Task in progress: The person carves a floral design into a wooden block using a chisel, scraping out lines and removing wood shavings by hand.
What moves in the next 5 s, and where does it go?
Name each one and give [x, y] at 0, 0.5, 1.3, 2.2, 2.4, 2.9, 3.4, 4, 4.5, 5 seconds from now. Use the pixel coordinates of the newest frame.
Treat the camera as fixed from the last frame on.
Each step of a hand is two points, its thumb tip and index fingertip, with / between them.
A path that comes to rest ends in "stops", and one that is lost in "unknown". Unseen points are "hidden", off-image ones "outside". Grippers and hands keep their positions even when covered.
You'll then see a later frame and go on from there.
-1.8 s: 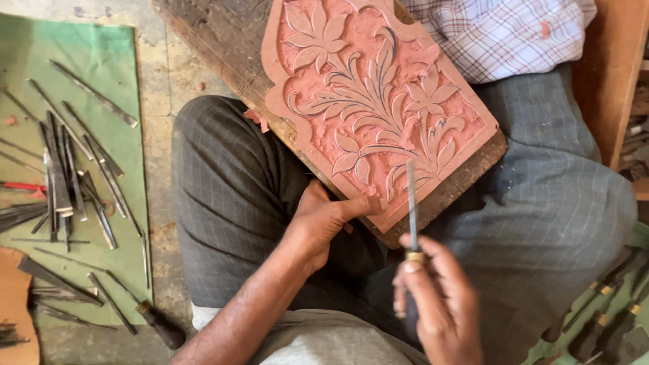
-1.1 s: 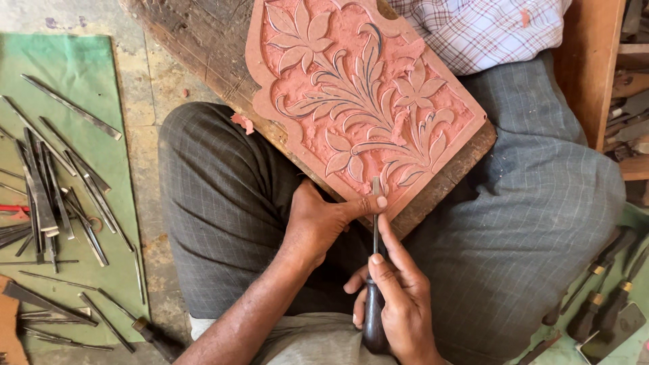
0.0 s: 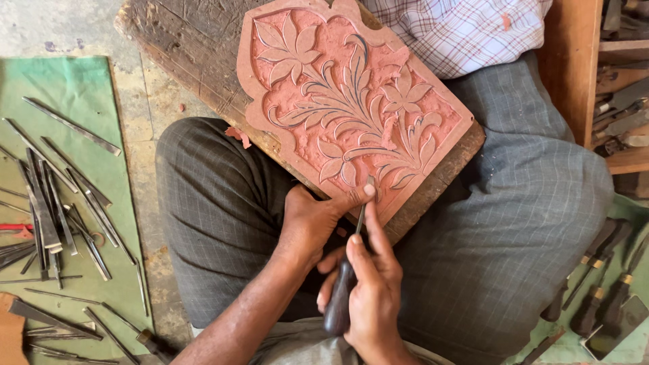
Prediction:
chisel with dark handle and brass ferrule: [354, 253] [408, 257] [362, 261] [367, 258] [369, 254] [374, 262] [369, 265] [369, 259] [372, 266] [372, 261]
left hand: [368, 193]/[357, 195] [363, 188]/[354, 189] [363, 202]/[351, 197] [362, 192]/[351, 190] [362, 187]/[348, 184] [309, 156]/[325, 166] [360, 198]/[345, 180] [357, 190]/[347, 181] [361, 206]/[347, 188] [356, 200]/[346, 188]
right hand: [356, 242]/[367, 202] [414, 256]/[430, 207] [362, 254]/[368, 211] [367, 246]/[368, 203] [365, 237]/[366, 193] [370, 264]/[370, 216] [368, 252]/[366, 205] [367, 241]/[365, 198] [369, 258]/[364, 212] [370, 248]/[362, 207]

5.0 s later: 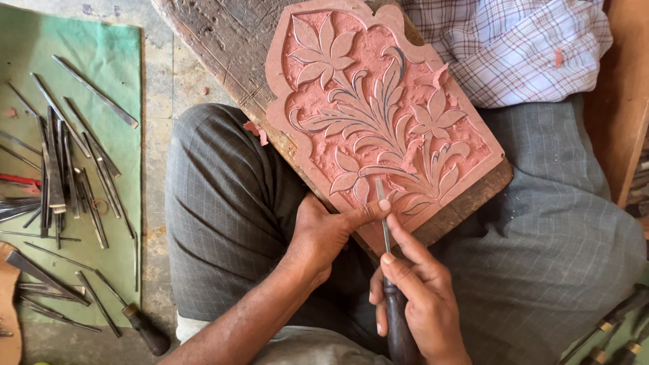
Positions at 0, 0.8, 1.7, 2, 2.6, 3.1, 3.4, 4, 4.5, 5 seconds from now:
chisel with dark handle and brass ferrule: [389, 272] [391, 268] [424, 305] [408, 317] [413, 317] [419, 303] [418, 297] [416, 293] [435, 299] [418, 296]
left hand: [383, 208]/[373, 194] [380, 207]/[371, 193] [371, 250]/[359, 213] [362, 271]/[352, 243] [378, 271]/[352, 221] [386, 261]/[362, 224] [386, 257]/[366, 224] [381, 264]/[326, 214] [369, 240]/[349, 248] [381, 264]/[351, 222]
right hand: [390, 259]/[387, 216] [390, 260]/[386, 215] [430, 300]/[432, 251] [404, 316]/[407, 265] [410, 338]/[407, 289] [413, 316]/[404, 277] [413, 310]/[403, 272] [411, 306]/[402, 270] [434, 311]/[429, 275] [416, 309]/[406, 270]

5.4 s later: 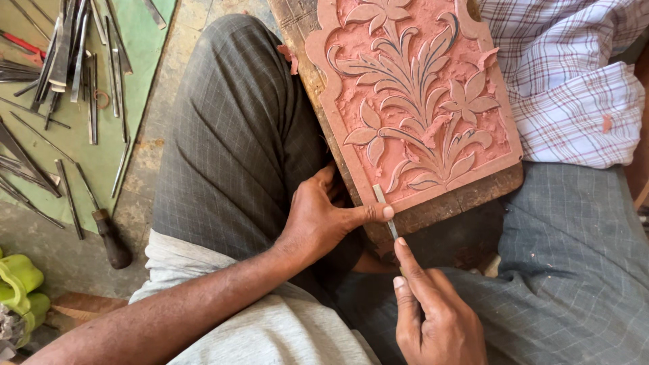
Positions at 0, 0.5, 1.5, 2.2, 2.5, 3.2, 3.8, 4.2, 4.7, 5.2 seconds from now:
chisel with dark handle and brass ferrule: [406, 268] [403, 261] [404, 257] [399, 265] [394, 254] [446, 270] [407, 270] [402, 264] [412, 260] [396, 252]
left hand: [389, 213]/[363, 176] [384, 203]/[363, 175] [385, 199]/[362, 178] [379, 209]/[365, 180] [377, 194]/[368, 179] [381, 182]/[363, 169] [381, 225]/[353, 180] [380, 211]/[355, 188] [381, 210]/[357, 191] [372, 197]/[362, 184]
right hand: [399, 281]/[402, 240] [395, 273]/[397, 231] [398, 266]/[399, 227] [394, 277]/[392, 230] [388, 260]/[389, 221] [438, 279]/[448, 238] [401, 283]/[401, 243] [399, 276]/[397, 236] [404, 273]/[400, 226] [390, 263]/[389, 221]

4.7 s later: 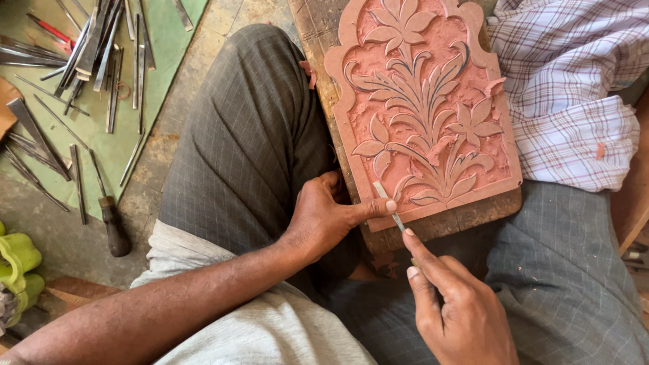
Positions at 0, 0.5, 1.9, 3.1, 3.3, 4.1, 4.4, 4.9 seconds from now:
chisel with dark handle and brass ferrule: [417, 260] [402, 250] [393, 248] [402, 261] [397, 254] [379, 246] [405, 257] [405, 260]
left hand: [390, 209]/[366, 191] [382, 196]/[371, 184] [381, 190]/[374, 185] [385, 208]/[363, 193] [383, 200]/[365, 191] [376, 189]/[363, 191] [375, 211]/[364, 188] [388, 199]/[367, 187]
right hand: [408, 271]/[407, 226] [396, 260]/[397, 220] [387, 261]/[391, 221] [396, 273]/[398, 228] [391, 268]/[393, 221] [372, 254]/[382, 215] [400, 274]/[408, 231] [400, 273]/[400, 225]

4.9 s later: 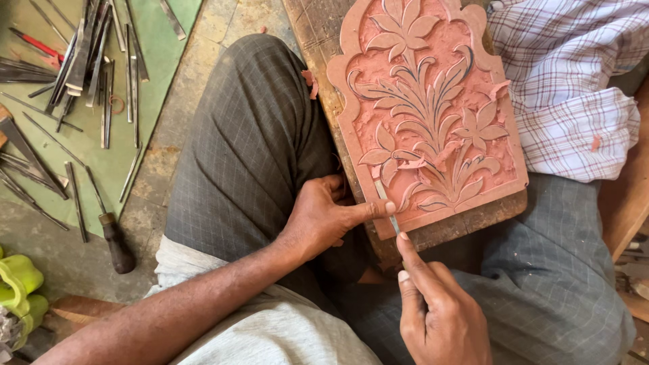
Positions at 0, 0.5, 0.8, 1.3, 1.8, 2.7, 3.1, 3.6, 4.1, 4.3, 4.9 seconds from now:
chisel with dark handle and brass ferrule: [408, 264] [383, 250] [423, 257] [387, 261] [374, 254] [390, 259] [397, 244] [453, 268] [426, 251] [429, 240] [433, 278]
left hand: [390, 206]/[367, 191] [350, 184]/[359, 195] [360, 189]/[354, 203] [377, 207]/[364, 196] [373, 197]/[366, 199] [378, 194]/[363, 197] [377, 176]/[364, 205] [434, 148]/[420, 150] [381, 198]/[376, 194] [379, 200]/[375, 195] [396, 196]/[399, 145]
right hand: [404, 276]/[402, 230] [375, 262]/[386, 220] [418, 286]/[432, 232] [382, 271]/[388, 230] [367, 259]/[378, 223] [385, 270]/[390, 228] [389, 255]/[404, 210] [438, 280]/[465, 244] [418, 261]/[431, 223] [421, 249]/[433, 210] [419, 292]/[442, 256]

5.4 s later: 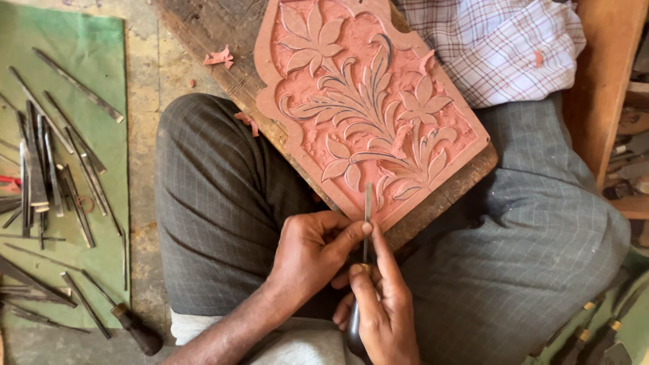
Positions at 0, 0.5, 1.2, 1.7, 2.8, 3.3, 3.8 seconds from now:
chisel with dark handle and brass ferrule: [365, 268] [407, 265] [394, 282] [395, 282] [413, 272] [509, 285] [549, 253]
left hand: [366, 227]/[361, 238] [363, 246]/[354, 246] [371, 230]/[345, 238] [370, 228]/[348, 237] [362, 224]/[344, 238] [380, 146]/[395, 142] unknown
right hand: [357, 270]/[373, 219] [403, 269]/[425, 225] [393, 289]/[388, 248] [393, 289]/[387, 243] [414, 284]/[420, 236] [506, 300]/[524, 260] [545, 264]/[559, 244]

